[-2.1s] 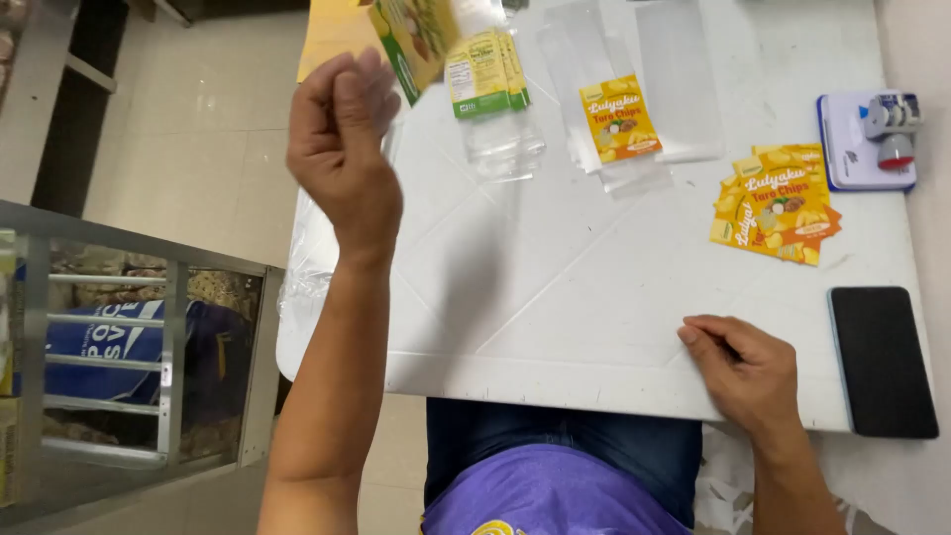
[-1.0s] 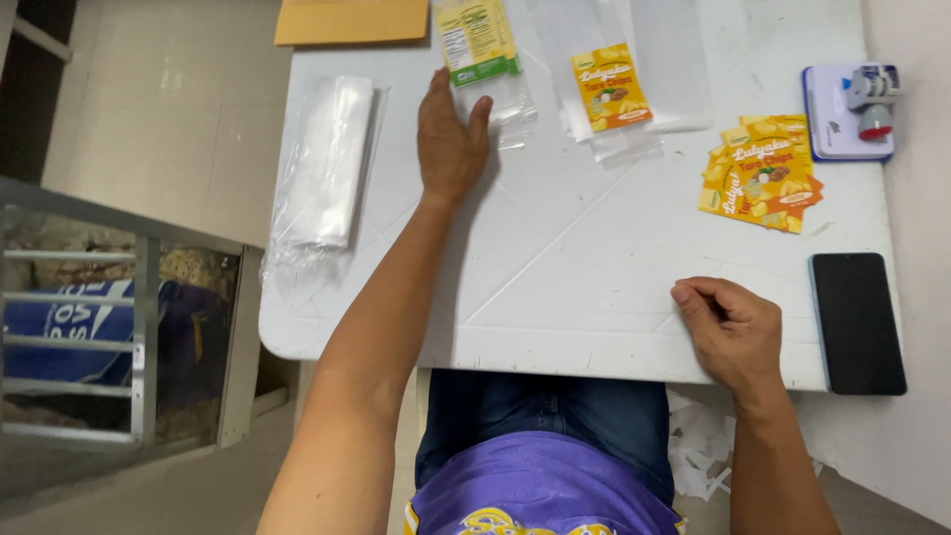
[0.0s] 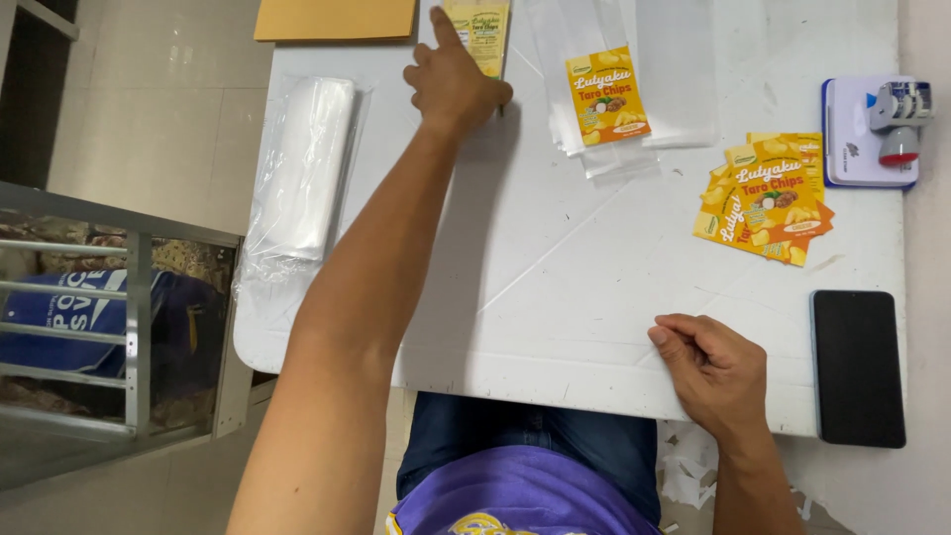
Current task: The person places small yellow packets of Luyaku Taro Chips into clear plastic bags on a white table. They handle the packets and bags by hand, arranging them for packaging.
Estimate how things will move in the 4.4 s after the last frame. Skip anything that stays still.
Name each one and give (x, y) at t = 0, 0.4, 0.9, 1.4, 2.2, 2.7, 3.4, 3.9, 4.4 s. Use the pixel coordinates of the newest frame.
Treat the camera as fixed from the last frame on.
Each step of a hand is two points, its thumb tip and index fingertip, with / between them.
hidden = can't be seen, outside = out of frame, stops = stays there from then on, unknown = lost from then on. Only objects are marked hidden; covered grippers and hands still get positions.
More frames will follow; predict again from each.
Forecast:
stack of clear bags with green labels: (477, 42) (470, 39) (478, 37) (478, 97) (561, 278) (545, 298) (536, 303) (550, 288) (536, 263)
left hand: (502, 94)/(430, 11) (504, 98)/(442, 61) (502, 101)/(445, 51) (478, 186)/(439, 73) (506, 300)/(553, 252) (441, 315)/(474, 276) (427, 339)/(441, 264) (441, 310)/(467, 282) (452, 276)/(456, 261)
right hand: (656, 333)/(658, 321) (658, 332)/(659, 321) (658, 329)/(658, 319) (658, 326)/(658, 317) (667, 314)/(688, 290) (631, 303)/(641, 267) (594, 306)/(627, 251) (616, 297)/(633, 253) (635, 283)/(676, 240)

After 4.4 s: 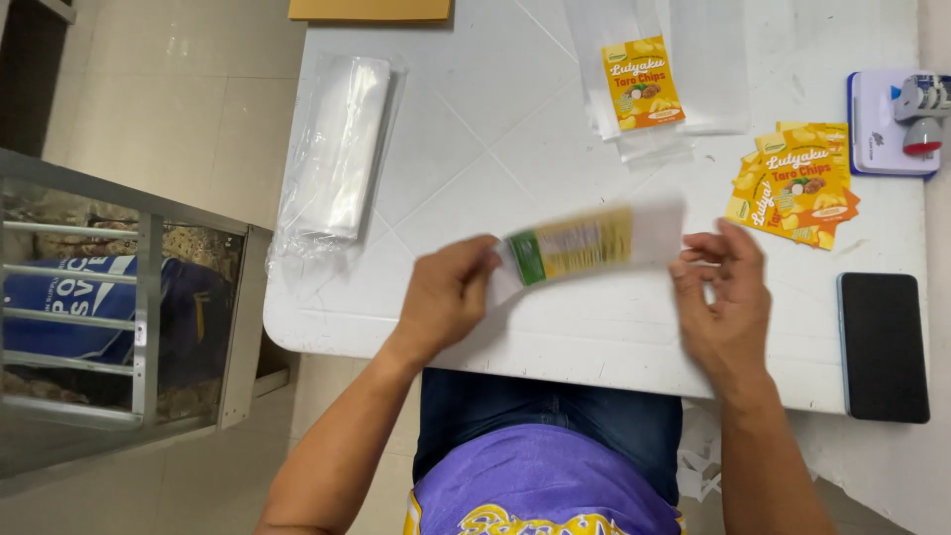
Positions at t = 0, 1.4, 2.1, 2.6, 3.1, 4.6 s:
stack of clear bags with green labels: (574, 247) (494, 43) stops
stack of empty clear bags: (621, 52) (621, 52) (621, 52) (621, 52) (621, 52) (584, 28)
clear bag with yellow label: (642, 83) (642, 83) (642, 83) (642, 83) (642, 83) (592, 50)
left hand: (496, 257)/(499, 242) (500, 106)/(489, 80) (567, 180)/(571, 170) (560, 184)/(568, 173) (560, 185)/(567, 171) (536, 153)/(533, 133)
right hand: (677, 265)/(719, 222) (691, 266)/(696, 244) (681, 259)/(682, 245) (671, 257)/(676, 245) (654, 217)/(687, 193) (559, 94)/(625, 54)

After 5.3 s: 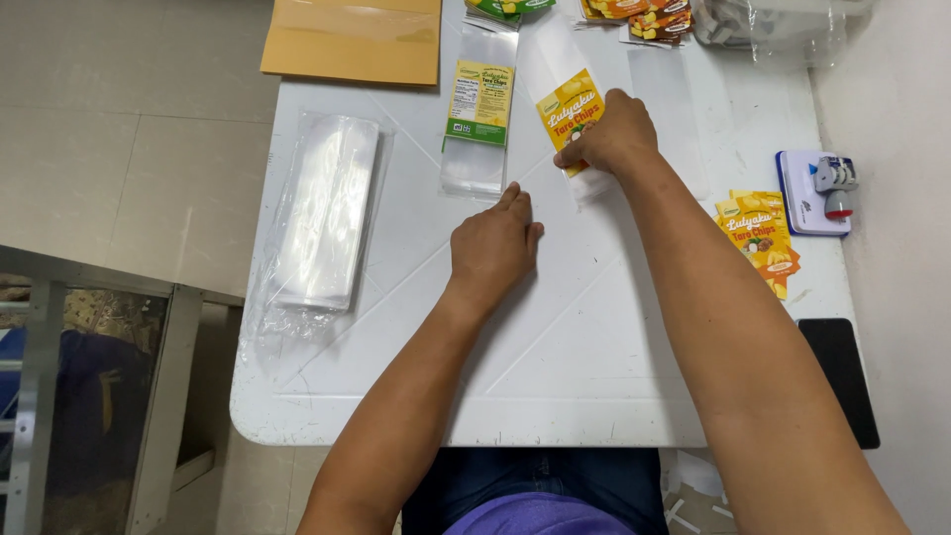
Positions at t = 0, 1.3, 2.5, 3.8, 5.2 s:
stack of empty clear bags: (565, 101) (610, 255) (489, 314) (531, 310) (531, 310)
clear bag with yellow label: (576, 119) (617, 286) (693, 328) (683, 394) (683, 394)
left hand: (533, 229)/(521, 208) (592, 266)/(580, 247) (456, 322)/(444, 307) (664, 437)/(640, 383) (665, 434)/(640, 383)
right hand: (555, 163)/(598, 122) (601, 307)/(617, 273) (690, 327)/(685, 306) (736, 257)/(776, 243) (726, 278)/(796, 228)

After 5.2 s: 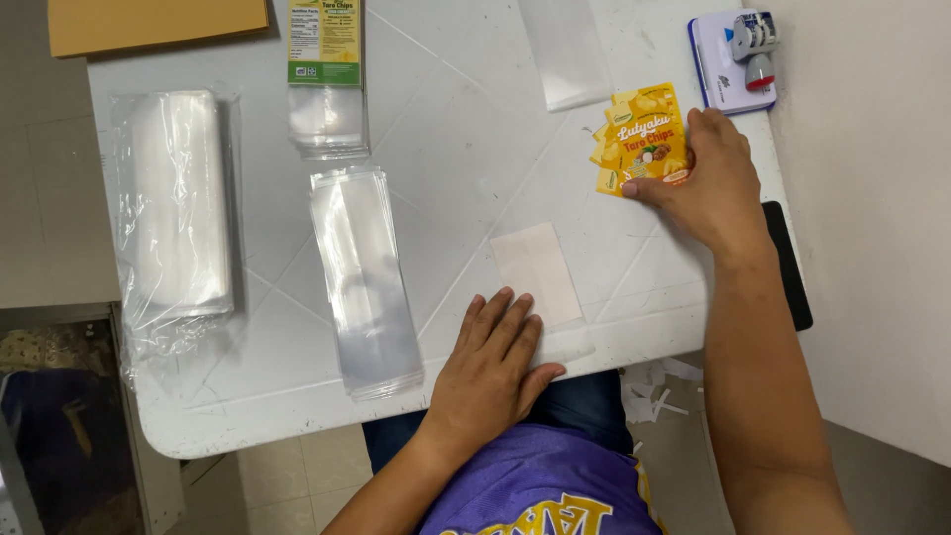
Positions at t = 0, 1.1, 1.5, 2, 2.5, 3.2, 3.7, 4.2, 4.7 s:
small bunch of yellow front labels: (643, 140) (745, 117) (591, 225) (567, 245) (578, 260) (611, 232) (753, 137) (719, 151) (698, 170)
yellow nutrition label: hidden hidden hidden (495, 208) (490, 265) (507, 279) (462, 280) (463, 278) (482, 275)
yellow nutrition label: hidden hidden hidden (539, 190) (537, 220) (568, 258) (691, 146) (654, 156) (636, 181)
left hand: (564, 368)/(537, 321) (566, 375)/(538, 324) (552, 279)/(543, 249) (522, 263)/(514, 258) (544, 288)/(516, 265) (516, 272)/(503, 262) (452, 275)/(444, 265) (459, 274)/(444, 246) (561, 320)/(584, 287)
right hand: (624, 186)/(696, 113) (718, 135)/(756, 122) (587, 244)/(612, 209) (611, 245)/(610, 234) (592, 266)/(602, 239) (621, 240)/(645, 216) (765, 149)/(800, 139) (719, 161)/(746, 153) (701, 182)/(728, 170)

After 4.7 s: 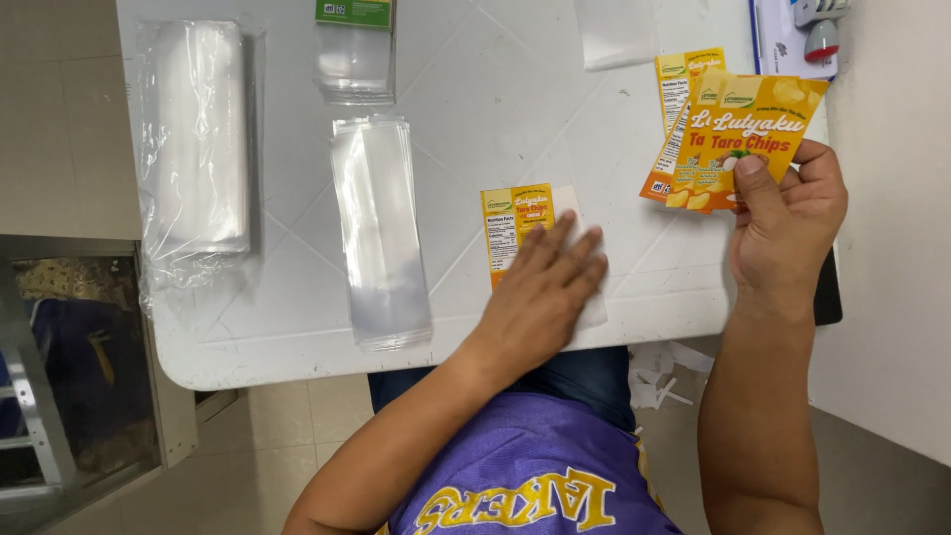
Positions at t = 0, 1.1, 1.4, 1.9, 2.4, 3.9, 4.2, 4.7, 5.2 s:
small bunch of yellow front labels: (743, 141) (637, 215) (633, 221) (756, 202) (575, 218) (305, 202) (339, 209) (427, 215) (455, 218)
yellow nutrition label: (673, 152) (565, 210) (573, 207) (629, 211) (656, 218) (695, 203) (745, 156) (721, 103) (694, 109)
left hand: (578, 292)/(605, 260) (584, 241)/(581, 219) (584, 239)/(567, 216) (627, 227)/(603, 179) (573, 234)/(532, 182) (299, 234)/(260, 197) (330, 235)/(296, 199) (407, 229)/(396, 189) (433, 226)/(413, 177)
right hand: (744, 156)/(775, 145) (645, 222)/(648, 207) (644, 224)/(645, 213) (760, 216)/(770, 202) (716, 156)/(734, 144) (719, 184)/(731, 158) (800, 121)/(792, 99) (744, 58)/(732, 39) (695, 65)/(703, 26)

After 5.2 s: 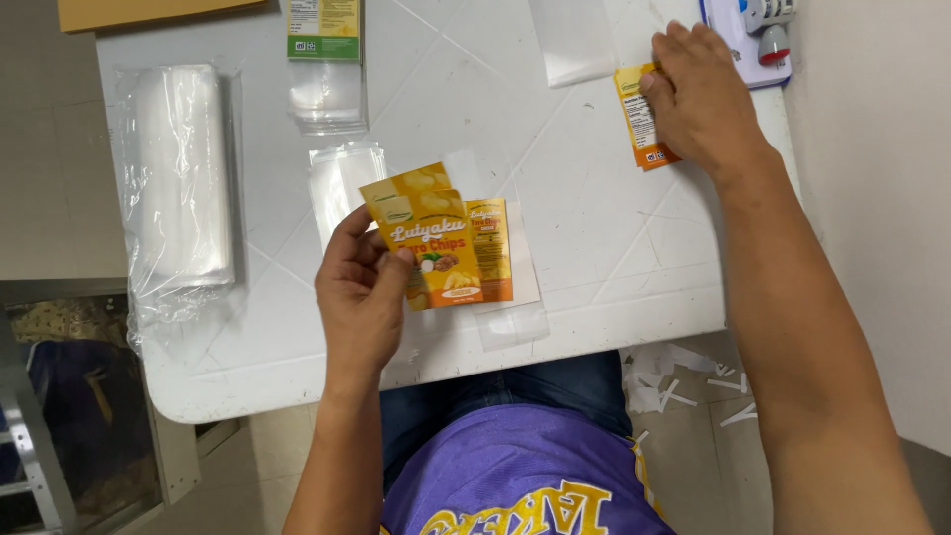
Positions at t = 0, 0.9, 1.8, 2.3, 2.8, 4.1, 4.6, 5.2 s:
small bunch of yellow front labels: (426, 241) (601, 213) (591, 205) stops
yellow nutrition label: (657, 119) (659, 150) stops
thick stack of yellow labels: hidden hidden outside outside outside outside outside (483, 83)
left hand: (403, 251)/(381, 204) (461, 199)/(454, 157) (309, 135)/(309, 114) (315, 147)/(311, 119) (363, 128)/(366, 101) outside outside (423, 114)/(437, 84)
right hand: (652, 77)/(658, 40) (620, 185)/(634, 144) unknown

